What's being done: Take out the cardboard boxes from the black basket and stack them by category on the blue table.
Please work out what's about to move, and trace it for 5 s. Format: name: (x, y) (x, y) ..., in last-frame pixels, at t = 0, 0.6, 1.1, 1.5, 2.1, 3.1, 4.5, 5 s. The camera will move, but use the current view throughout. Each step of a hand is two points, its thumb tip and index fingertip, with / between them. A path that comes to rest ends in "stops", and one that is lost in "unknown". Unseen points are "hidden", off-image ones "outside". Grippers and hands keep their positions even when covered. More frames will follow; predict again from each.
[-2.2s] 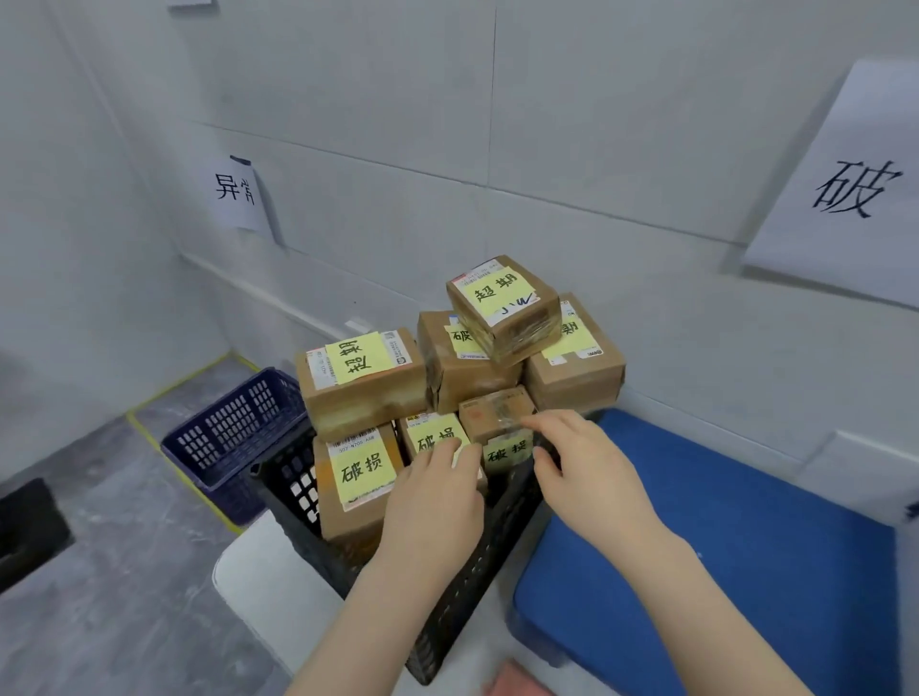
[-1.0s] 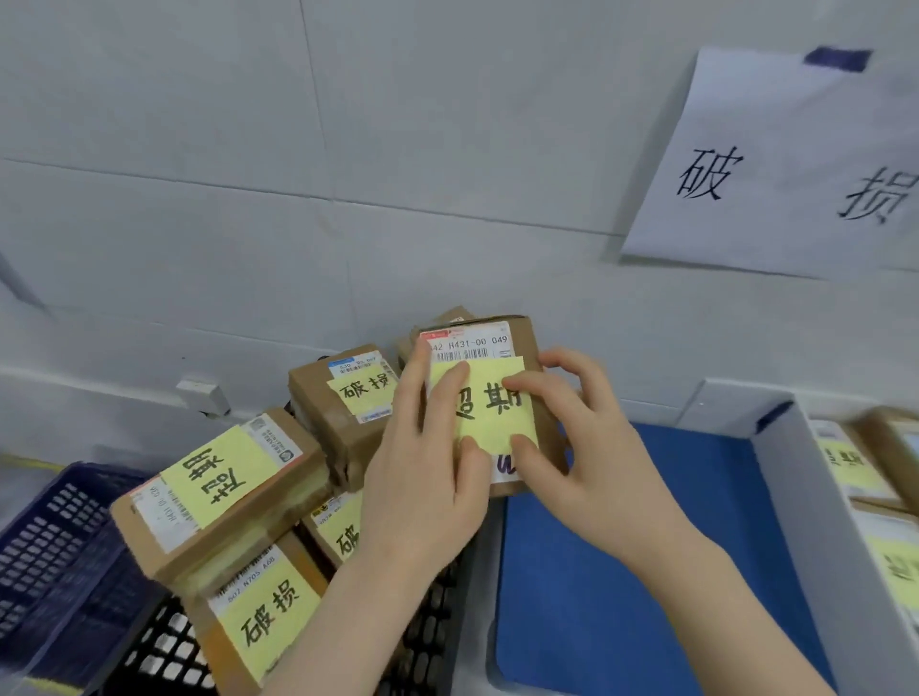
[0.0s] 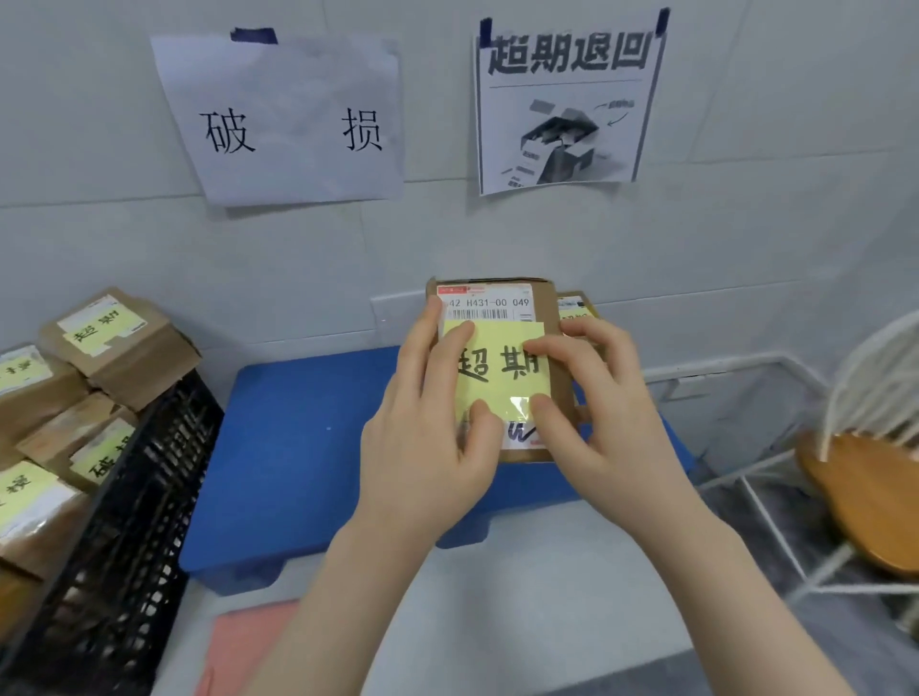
cardboard box with yellow 超期 note and marker scribble: (497, 367) (642, 347) (666, 399) (626, 419) (597, 389) (609, 387) stops
left hand: (483, 410)/(476, 328) (641, 369)/(632, 304) (675, 406)/(655, 371) (631, 425)/(619, 406) (602, 383)/(596, 366) (386, 440)/(374, 452) outside outside
right hand: (540, 397)/(527, 351) (680, 367)/(673, 331) (694, 409)/(685, 383) (651, 424)/(639, 401) (622, 382)/(610, 364) (459, 419)/(432, 390) outside outside

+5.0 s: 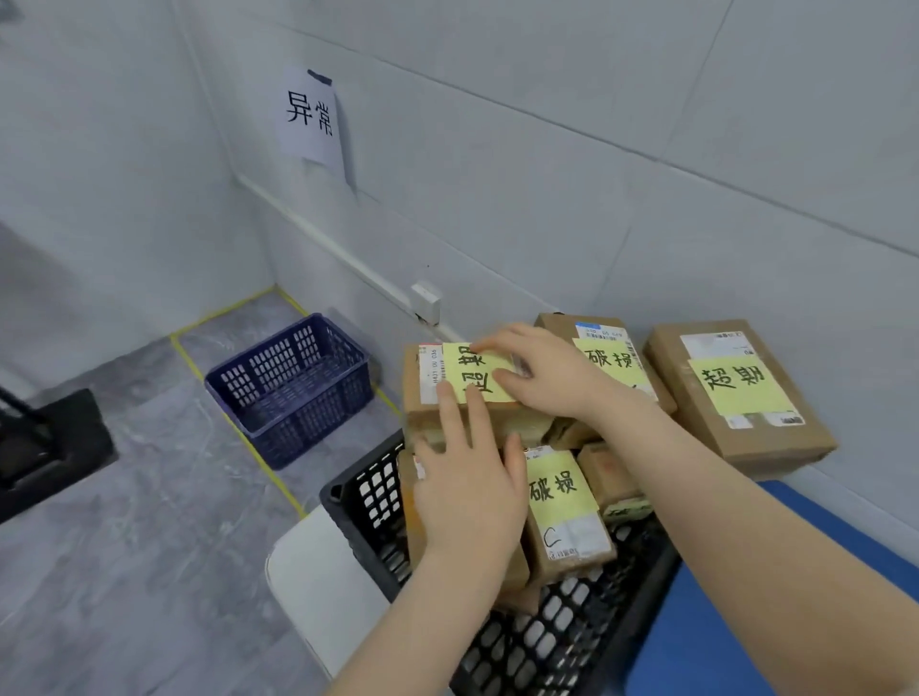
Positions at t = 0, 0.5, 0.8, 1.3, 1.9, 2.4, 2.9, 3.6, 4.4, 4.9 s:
oblong taped cardboard box with yellow 超期 note: (471, 387) (455, 433) (475, 464) outside hidden hidden outside outside outside outside
left hand: (513, 439)/(470, 405) (460, 459)/(445, 405) (465, 498)/(456, 441) outside unknown
right hand: (499, 370)/(472, 347) (493, 455)/(472, 417) (492, 504)/(481, 452) outside unknown

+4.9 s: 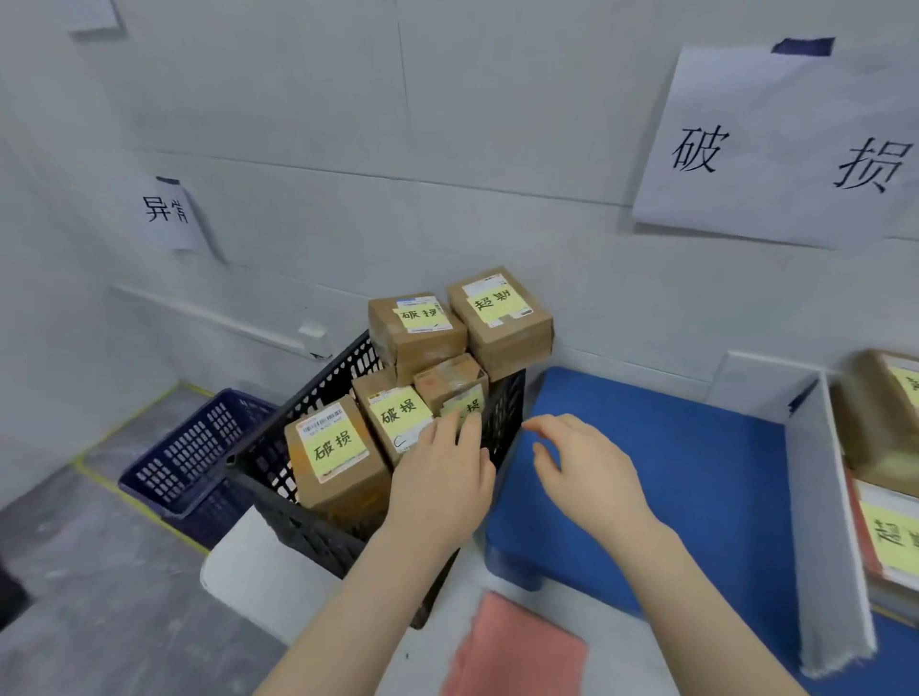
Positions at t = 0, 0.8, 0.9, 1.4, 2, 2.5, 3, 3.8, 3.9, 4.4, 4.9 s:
cardboard box with 破损 note and blue-white label: (416, 332) (416, 332) (416, 324) (415, 334) (413, 289) (684, 415) (702, 495) (732, 452) (734, 446) (743, 433) (751, 435)
left hand: (485, 443)/(477, 408) (402, 328)/(392, 309) (407, 319)/(396, 300) (396, 326)/(394, 308) (382, 296)/(388, 262) (683, 427)/(689, 377) (700, 491)/(713, 454) (740, 442)/(732, 414) (744, 436)/(737, 410) (749, 419)/(744, 398) (725, 423)/(714, 391)
right hand: (539, 438)/(523, 414) (461, 338)/(446, 327) (452, 322)/(438, 312) (419, 319)/(414, 308) (419, 286)/(417, 264) (733, 431)/(723, 398) (742, 505)/(739, 476) (771, 454)/(766, 428) (776, 447)/(769, 420) (775, 428)/(775, 402) (788, 422)/(779, 402)

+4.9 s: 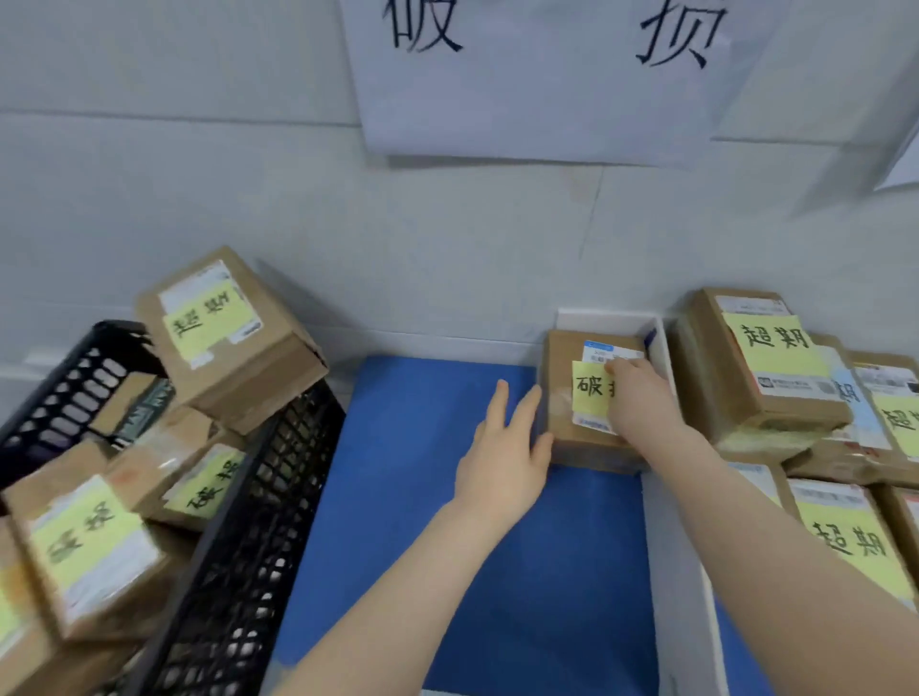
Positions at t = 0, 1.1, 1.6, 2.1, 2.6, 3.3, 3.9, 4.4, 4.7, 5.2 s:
narrow cardboard box with 破损 note and C mark: (86, 545) (86, 545) (58, 522) (75, 512) outside outside (373, 560) (488, 518) (488, 499) (500, 413)
left hand: (548, 430)/(536, 382) (13, 595)/(18, 545) (47, 563)/(42, 518) (49, 551)/(36, 503) outside outside outside/(309, 621) (457, 587)/(470, 519) (468, 563)/(474, 503) (478, 445)/(489, 407)
right hand: (624, 396)/(614, 366) (94, 575)/(84, 543) (83, 568)/(72, 525) (104, 549)/(82, 511) (9, 537)/outside outside outside/(370, 655) (500, 609)/(491, 545) (493, 575)/(487, 520) (503, 448)/(497, 405)

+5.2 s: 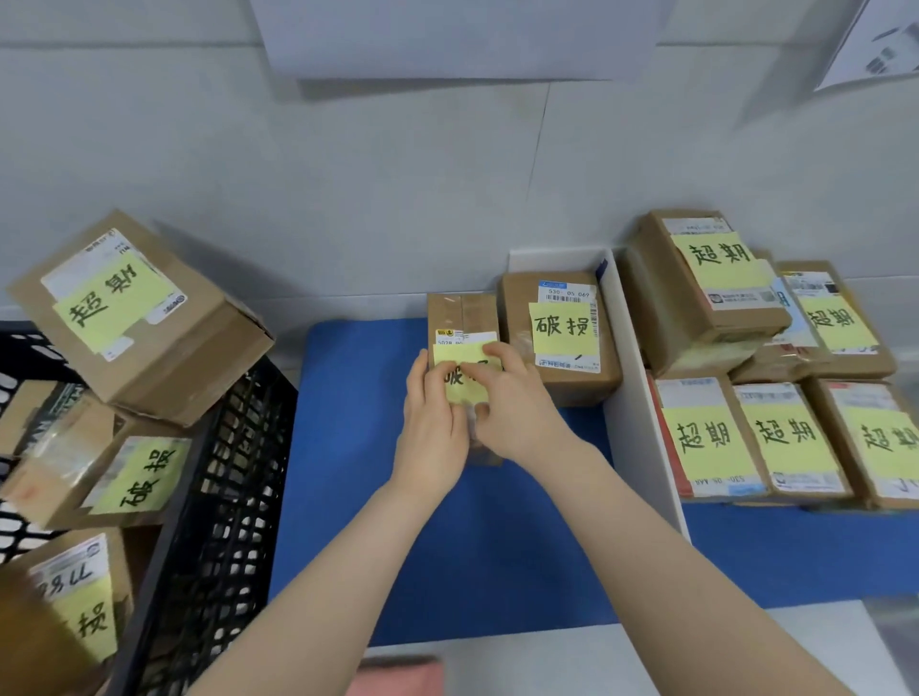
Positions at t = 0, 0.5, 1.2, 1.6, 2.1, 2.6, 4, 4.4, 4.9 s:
narrow cardboard box with 破损 note and C mark: (464, 366) (470, 342) stops
orange-taped cardboard box with 破损 note: outside outside outside outside outside outside (357, 422) (353, 420) (367, 370)
left hand: (448, 401)/(454, 362) (451, 366)/(461, 328) (336, 453)/(315, 380) outside outside outside (305, 466)/(314, 406) (318, 451)/(328, 410) (336, 392)/(346, 361)
right hand: (474, 401)/(461, 358) (479, 363)/(460, 323) (438, 347)/(425, 297) (92, 632)/(35, 601) outside outside (378, 468)/(361, 407) (366, 446)/(356, 407) (391, 400)/(378, 363)

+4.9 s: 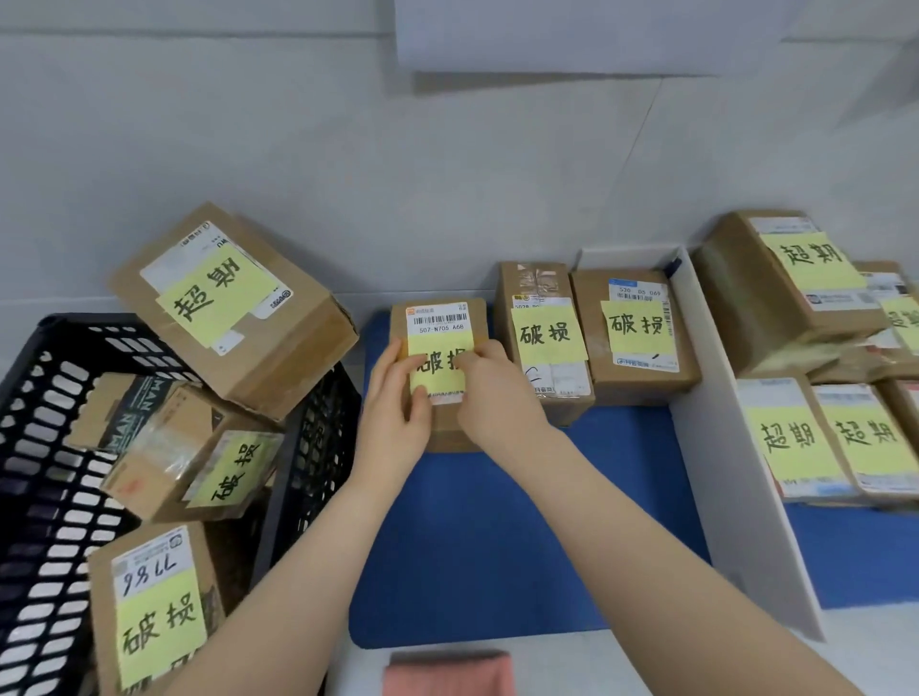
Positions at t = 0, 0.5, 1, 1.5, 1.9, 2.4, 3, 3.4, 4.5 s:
orange-taped cardboard box with 破损 note: (442, 366) (455, 338) (458, 335) (455, 347) stops
large cardboard box with yellow 超期 note: (231, 309) (231, 309) (231, 309) (231, 309) (222, 309) (347, 313) outside outside outside
left hand: (419, 388)/(428, 357) (436, 351)/(441, 325) (434, 344)/(434, 312) (161, 392)/(143, 337) (220, 323)/(167, 284) (318, 386)/(308, 279) outside outside outside
right hand: (475, 396)/(457, 359) (508, 341)/(473, 316) (504, 343)/(478, 311) (296, 279)/(249, 242) (260, 306)/(234, 277) (389, 380)/(377, 310) outside outside outside

